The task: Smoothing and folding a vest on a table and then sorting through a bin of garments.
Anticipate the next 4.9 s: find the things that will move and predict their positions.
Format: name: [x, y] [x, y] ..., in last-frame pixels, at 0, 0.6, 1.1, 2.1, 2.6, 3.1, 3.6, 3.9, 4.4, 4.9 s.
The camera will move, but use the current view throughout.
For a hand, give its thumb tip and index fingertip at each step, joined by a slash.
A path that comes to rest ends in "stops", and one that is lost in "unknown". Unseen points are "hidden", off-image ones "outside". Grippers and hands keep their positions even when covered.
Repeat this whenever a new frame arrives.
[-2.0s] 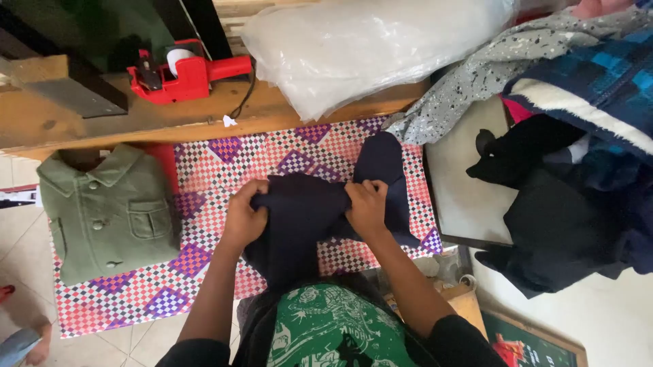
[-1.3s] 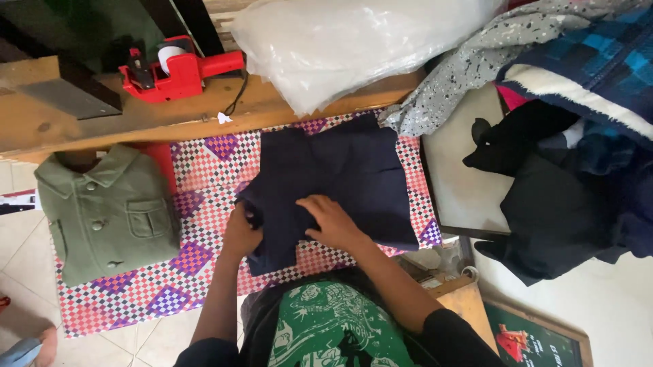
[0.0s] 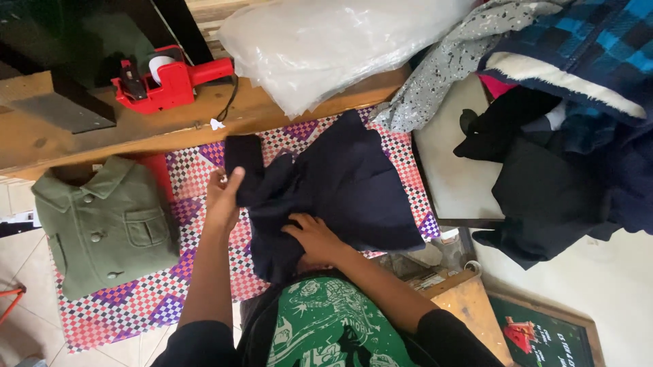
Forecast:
navy buttoned vest: [321, 194] [305, 190] [297, 196] [296, 196] [290, 196] [287, 188] stops
left hand: [242, 166]/[231, 169] [234, 171]/[194, 158] [270, 250]/[232, 208] [278, 238]/[242, 216] [252, 239]/[220, 209] [233, 212]/[234, 210] [246, 264]/[223, 254] [231, 235]/[227, 233] [254, 260]/[228, 236] [239, 245]/[224, 229]
right hand: [302, 258]/[282, 230] [273, 260]/[262, 218] [325, 238]/[329, 204] [319, 250]/[318, 216] [320, 269]/[332, 248] [340, 210]/[334, 209] [366, 205]/[384, 188] [377, 217]/[386, 212] [328, 209]/[325, 194] [270, 187]/[259, 171]

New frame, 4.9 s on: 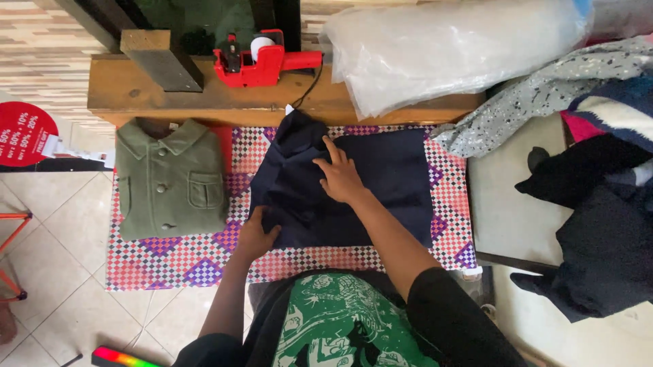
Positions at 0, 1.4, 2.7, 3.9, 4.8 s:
navy buttoned vest: [339, 188] [338, 188] [338, 188] [342, 198] [339, 216]
left hand: [278, 228]/[267, 210] [290, 220]/[281, 219] [338, 233]/[339, 206] [281, 166]/[264, 149] [267, 214]/[271, 201]
right hand: [323, 180]/[317, 162] [394, 219]/[402, 202] [352, 223]/[356, 198] [387, 179]/[387, 162] [410, 218]/[408, 208]

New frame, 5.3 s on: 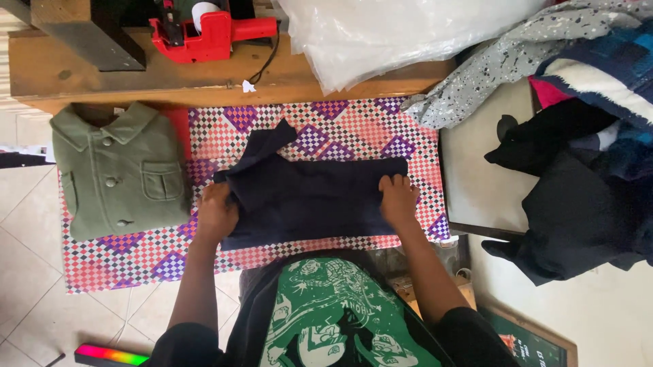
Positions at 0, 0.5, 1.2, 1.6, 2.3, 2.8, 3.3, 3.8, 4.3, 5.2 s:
left hand: [232, 204]/[234, 189] [266, 198]/[275, 185] [262, 194]/[241, 172] [229, 176]/[230, 181] [246, 184]/[231, 165] [299, 194]/[287, 174] [314, 202]/[298, 173] [310, 202]/[291, 177] [286, 206]/[262, 174] [305, 230]/[292, 197]
right hand: [391, 202]/[384, 191] [341, 189]/[342, 168] [326, 233]/[330, 232] [300, 228]/[309, 228] [321, 200]/[319, 189] [335, 205]/[336, 210] [388, 182]/[412, 173] [392, 186]/[403, 168] [350, 189]/[359, 165] [350, 210]/[350, 194]

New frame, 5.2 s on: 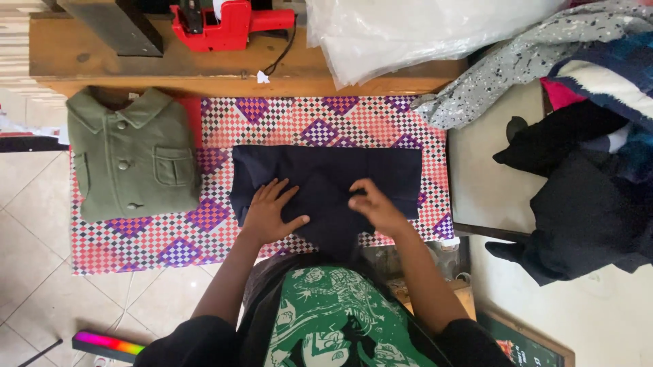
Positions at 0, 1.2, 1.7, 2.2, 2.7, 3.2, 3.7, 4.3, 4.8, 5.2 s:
navy buttoned vest: [324, 190] [325, 185] [324, 185] [323, 184] [326, 182] [328, 183] [328, 184] [328, 183] [289, 181] [273, 185]
left hand: [309, 220]/[298, 188] [307, 211]/[310, 183] [306, 173]/[298, 165] [253, 165]/[243, 169] [253, 169]/[233, 163] [305, 173]/[294, 149] [340, 185]/[341, 157] [353, 191]/[348, 167] [278, 165]/[273, 152] [246, 169]/[249, 169]
right hand: [354, 203]/[355, 188] [361, 175]/[371, 173] [385, 186]/[397, 181] [401, 161]/[410, 148] [409, 151]/[418, 145] [366, 171]/[376, 149] [389, 183]/[429, 175] [384, 168]/[398, 166] [282, 202]/[283, 158] [308, 172]/[306, 158]

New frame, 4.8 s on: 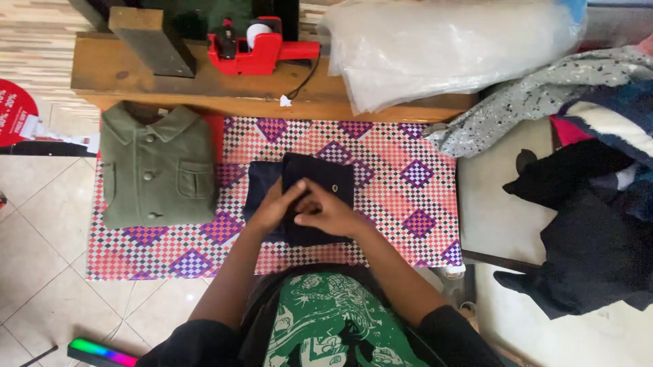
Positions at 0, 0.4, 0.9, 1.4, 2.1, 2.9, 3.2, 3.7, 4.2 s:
navy buttoned vest: [304, 200] [287, 202] [288, 203] [309, 203] [312, 204] [338, 196] [337, 195] [336, 186] [335, 188]
left hand: [295, 184]/[290, 172] [261, 186]/[264, 186] [273, 185]/[252, 172] [320, 208]/[318, 181] [316, 204]/[302, 192] [304, 197]/[292, 186] [304, 192]/[300, 190] [307, 181]/[295, 186] [305, 161]/[303, 160]
right hand: [298, 221]/[300, 178] [322, 192]/[321, 179] [310, 199]/[329, 193] [323, 197]/[332, 172] [329, 202]/[341, 191] [348, 215]/[355, 202] [360, 188]/[363, 191] [369, 176]/[367, 186] [373, 163]/[370, 168]

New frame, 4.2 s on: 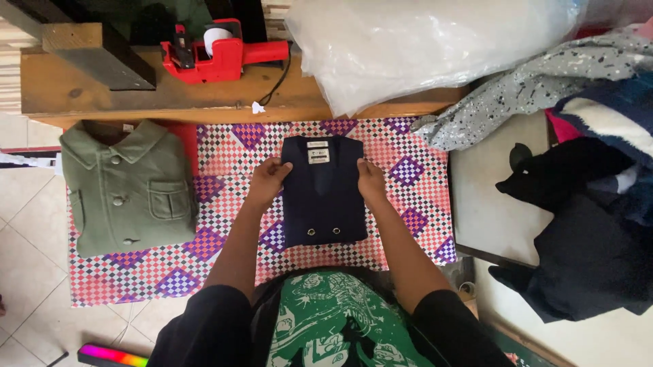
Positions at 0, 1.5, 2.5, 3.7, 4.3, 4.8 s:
navy buttoned vest: [322, 191] [319, 186] [321, 189] [234, 188] [119, 183] [99, 179]
left hand: [289, 165]/[287, 164] [280, 203]/[280, 205] [277, 166]/[274, 166] [200, 194]/[199, 175] [77, 183]/[72, 177] [80, 189]/[36, 146]
right hand: [362, 161]/[359, 165] [361, 187]/[356, 197] [362, 164]/[363, 166] [262, 205]/[269, 181] [154, 186]/[155, 164] [130, 179]/[135, 158]

